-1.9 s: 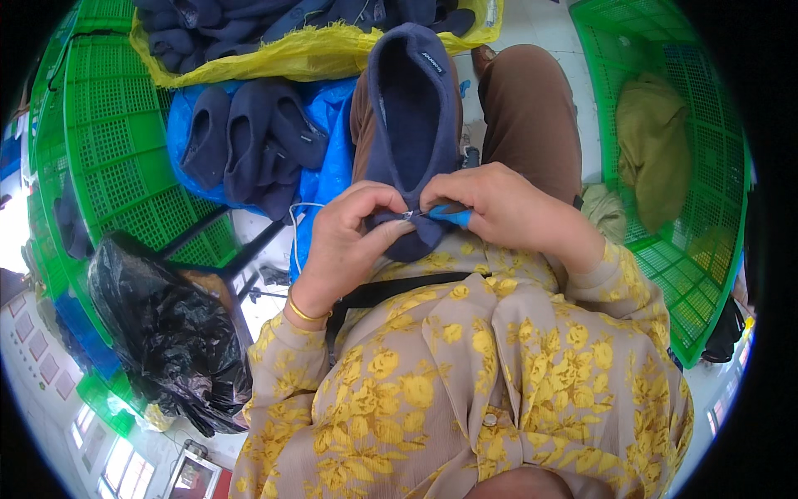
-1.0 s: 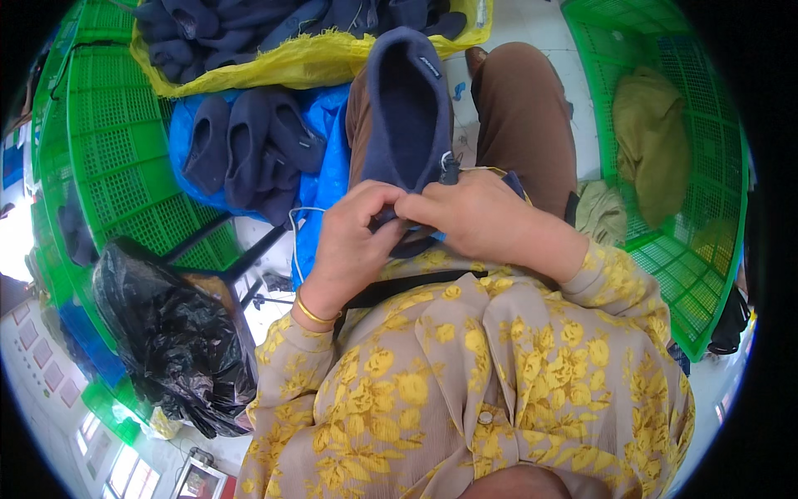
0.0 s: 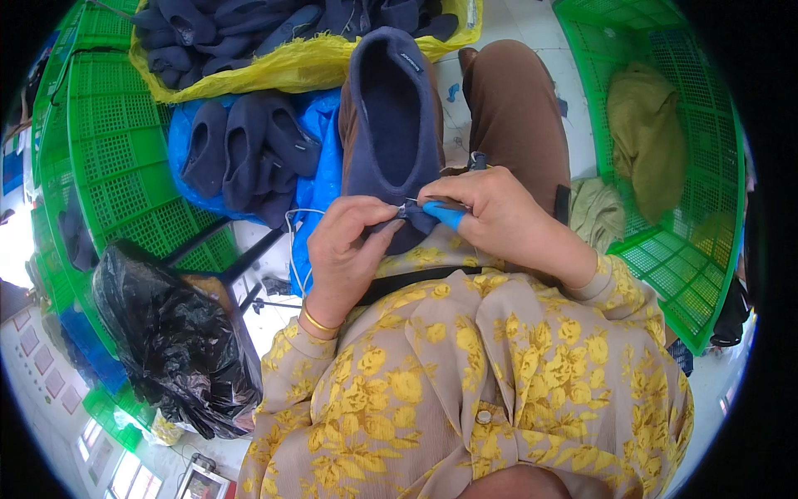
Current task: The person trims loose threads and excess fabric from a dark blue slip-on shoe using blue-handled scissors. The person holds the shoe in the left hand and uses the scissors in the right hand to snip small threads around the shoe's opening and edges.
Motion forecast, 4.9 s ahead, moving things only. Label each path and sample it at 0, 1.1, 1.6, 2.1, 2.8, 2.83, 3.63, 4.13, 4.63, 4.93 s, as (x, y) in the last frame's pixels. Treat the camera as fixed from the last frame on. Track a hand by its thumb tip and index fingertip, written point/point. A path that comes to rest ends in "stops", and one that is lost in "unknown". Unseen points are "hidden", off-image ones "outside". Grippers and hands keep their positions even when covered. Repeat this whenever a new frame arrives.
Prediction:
small thread scissors: (449, 206) (422, 201) (398, 209) (499, 115) (436, 210) (437, 210) (420, 212) (435, 218) stops
right hand: (443, 212)/(423, 202) (431, 196)/(408, 190) (415, 203)/(401, 195) (449, 130)/(438, 129) (446, 212)/(429, 206) (447, 212)/(428, 205) (435, 212)/(428, 207) (447, 224)/(437, 206) (446, 225)/(432, 207) (441, 214)/(423, 199)

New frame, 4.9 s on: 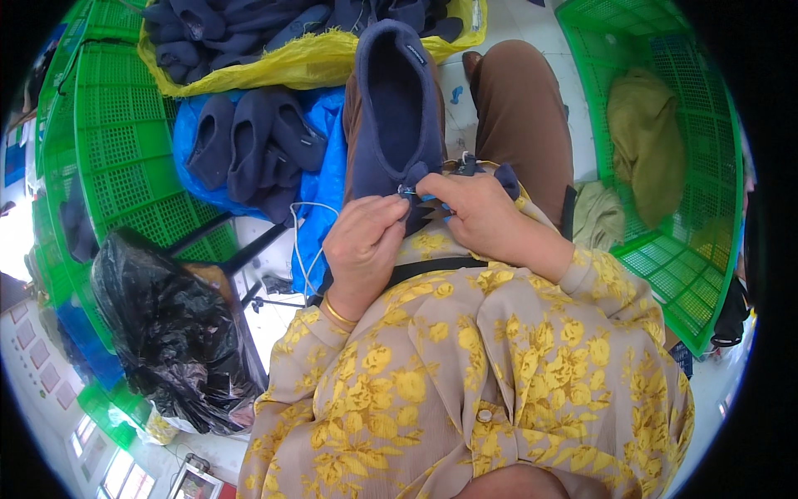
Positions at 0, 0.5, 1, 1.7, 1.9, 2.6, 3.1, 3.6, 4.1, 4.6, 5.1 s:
dark blue slip-on shoe with bow: (397, 122) (394, 122) (396, 122) (396, 126) (390, 124) (391, 121) (395, 114) (390, 104) (385, 112) (396, 108) (387, 115)
small thread scissors: (436, 210) (438, 200) (427, 198) (465, 148) (464, 152) (451, 149) (398, 180) (391, 167) (426, 108) (392, 183) (455, 97)
left hand: (398, 218)/(402, 204) (395, 213)/(398, 197) (399, 220)/(407, 203) (396, 221)/(401, 206) (385, 211)/(384, 198) (395, 210)/(398, 199) (402, 217)/(410, 208) (398, 211)/(405, 200) (401, 211)/(412, 197) (404, 218)/(412, 207) (393, 206)/(395, 187)
right hand: (444, 209)/(427, 192) (438, 204)/(426, 186) (442, 212)/(424, 184) (446, 155)/(440, 146) (447, 164)/(438, 147) (433, 173)/(430, 165) (426, 183)/(410, 173) (400, 175)/(385, 166) (392, 134)/(386, 124) (420, 187)/(403, 180) (410, 114)/(401, 109)

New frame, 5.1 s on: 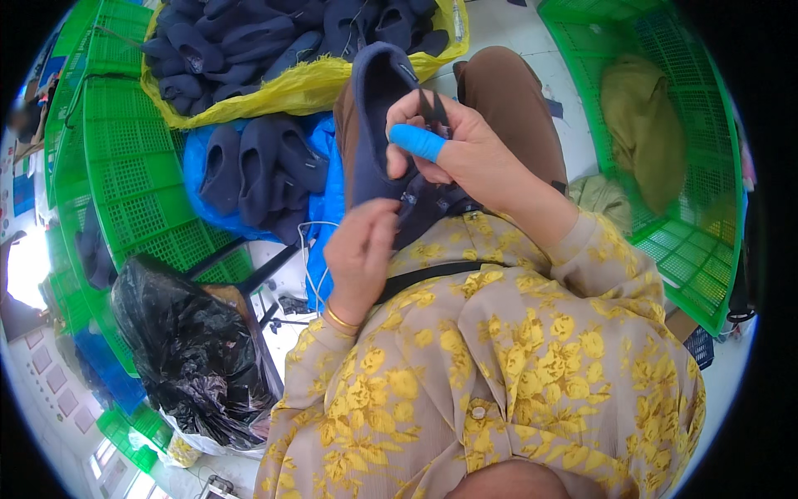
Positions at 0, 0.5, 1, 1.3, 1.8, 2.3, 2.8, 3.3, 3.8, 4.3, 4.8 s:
dark blue slip-on shoe with bow: (379, 137) (371, 135) (425, 170) (408, 178) (423, 177) (416, 183) (423, 188) (430, 186) (442, 184) stops
small thread scissors: (434, 116) (484, 118) (501, 160) (502, 180) (619, 239) (493, 194) (514, 182) (531, 190) (570, 204) (500, 180) (482, 173)
left hand: (392, 223)/(392, 205) (370, 174)/(370, 162) (413, 128)/(409, 146) (415, 117)/(417, 122) (420, 127)/(416, 129) (414, 152)/(422, 130) (434, 133)/(428, 141) (424, 133)/(423, 145) (436, 143)/(427, 132) (434, 142)/(434, 140) (432, 142)/(436, 138)
right hand: (394, 137)/(386, 133) (437, 133)/(432, 125) (474, 166)/(474, 164) (476, 189)/(479, 181) (601, 233)/(599, 231) (485, 195)/(485, 166) (472, 172)/(501, 181) (469, 184)/(508, 201) (557, 204)/(561, 193) (479, 180)/(479, 178) (466, 181)/(461, 183)

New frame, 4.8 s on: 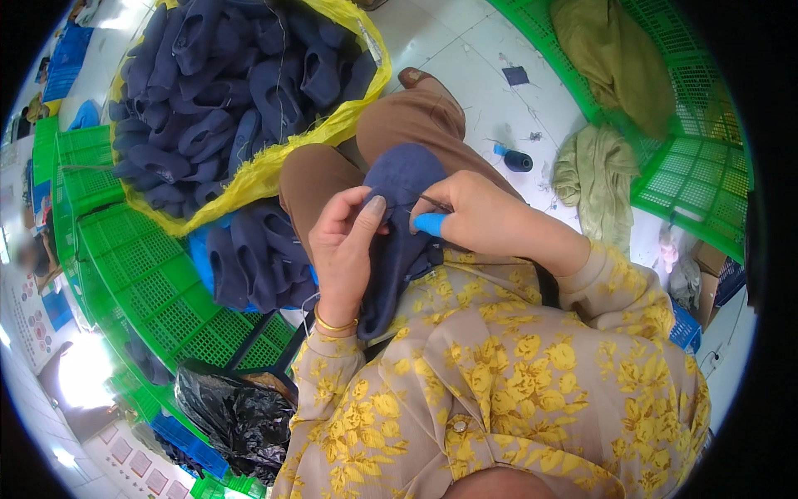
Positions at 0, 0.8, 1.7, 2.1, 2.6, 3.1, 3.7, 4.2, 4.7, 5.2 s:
dark blue slip-on shoe with bow: (397, 231) (396, 237) (397, 235) (392, 242) (405, 242) (410, 212) (409, 212) (385, 241) (401, 224) (413, 200)
small thread scissors: (438, 205) (433, 209) (408, 197) (397, 191) hidden hidden (549, 454) (423, 191) (533, 107) (554, 118)
left hand: (376, 201)/(380, 191) (373, 195)/(381, 191) (378, 192)/(389, 193) (386, 196)/(395, 191) (399, 192)/(401, 190) (386, 177)/(391, 185) (404, 194)/(396, 197) (384, 200)/(387, 197) (359, 199)/(367, 194) (403, 182)/(379, 192)
right hand: (423, 222)/(422, 222) (425, 213)/(407, 203) (423, 211)/(422, 196) (398, 203)/(395, 181) (401, 170)/(393, 164) unknown

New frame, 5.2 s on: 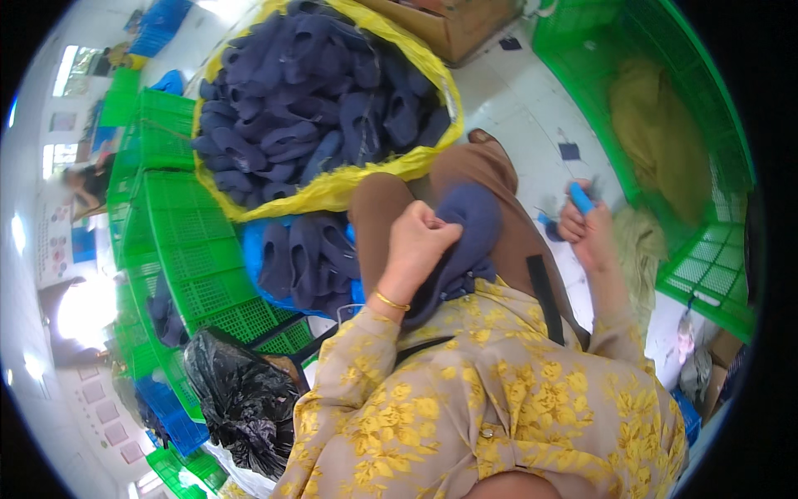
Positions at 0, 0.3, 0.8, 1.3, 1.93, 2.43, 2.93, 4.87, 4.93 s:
dark blue slip-on shoe with bow: (459, 243) (460, 237) (447, 265) (443, 268) (460, 253) (466, 246) (459, 250) (140, 330) (157, 333)
small thread scissors: (591, 193) (709, 227) (495, 233) (478, 245) (591, 183) (611, 192) hidden (565, 191) (554, 201)
left hand: (454, 226)/(432, 230) (456, 226)/(441, 232) (449, 246)/(451, 247) (446, 238)/(450, 235) (446, 228)/(447, 229) (457, 234)/(458, 232) (446, 226)/(444, 228) (168, 303)/(145, 311) (224, 279)/(213, 284)
right hand: (580, 191)/(576, 186) (703, 231)/(682, 230) (486, 242)/(472, 233) (470, 249)/(464, 240) (571, 177)/(563, 170) (593, 186)/(583, 180) (540, 221)/(535, 201) (546, 199)/(542, 191) (537, 205)/(533, 200)

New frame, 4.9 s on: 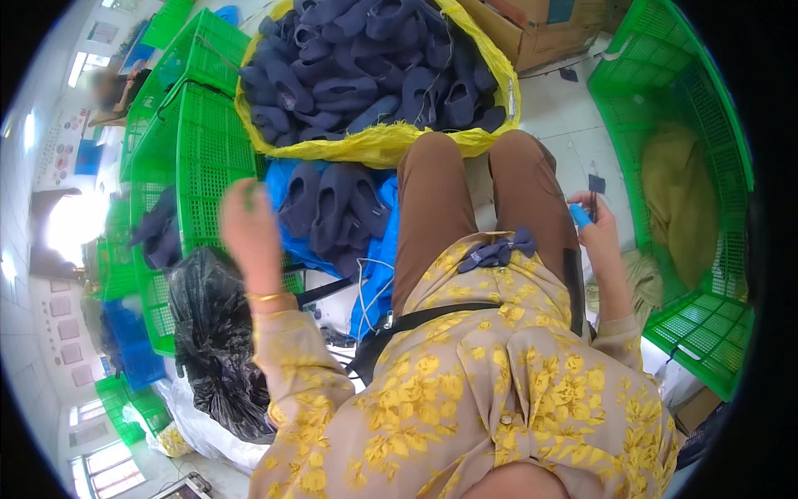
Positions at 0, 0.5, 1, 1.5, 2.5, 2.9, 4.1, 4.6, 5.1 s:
small thread scissors: (591, 207) (590, 221) (529, 257) (528, 248) (589, 258) (605, 234) (574, 300) (568, 290) (564, 291)
plain dark blue slip-on shoe: (330, 206) (336, 194) (506, 196) (507, 195) (527, 192) stops
dark blue fabric bow: hidden hidden hidden (501, 248) (536, 254) (527, 231) (526, 268) (523, 269) (521, 275)
left hand: (254, 188)/(238, 192) (329, 213)/(318, 208) (474, 225)/(473, 215) (473, 228)/(474, 210) (499, 243)/(503, 220) (513, 233)/(517, 225) (512, 273)/(524, 254) (517, 271)/(524, 253) (519, 276)/(524, 260)
right hand: (576, 207)/(573, 202) (572, 220)/(570, 215) (536, 262)/(523, 239) (535, 257)/(533, 241) (553, 263)/(549, 256) (583, 236)/(595, 215) (576, 298)/(557, 272) (572, 294)/(548, 267) (557, 289)/(541, 271)

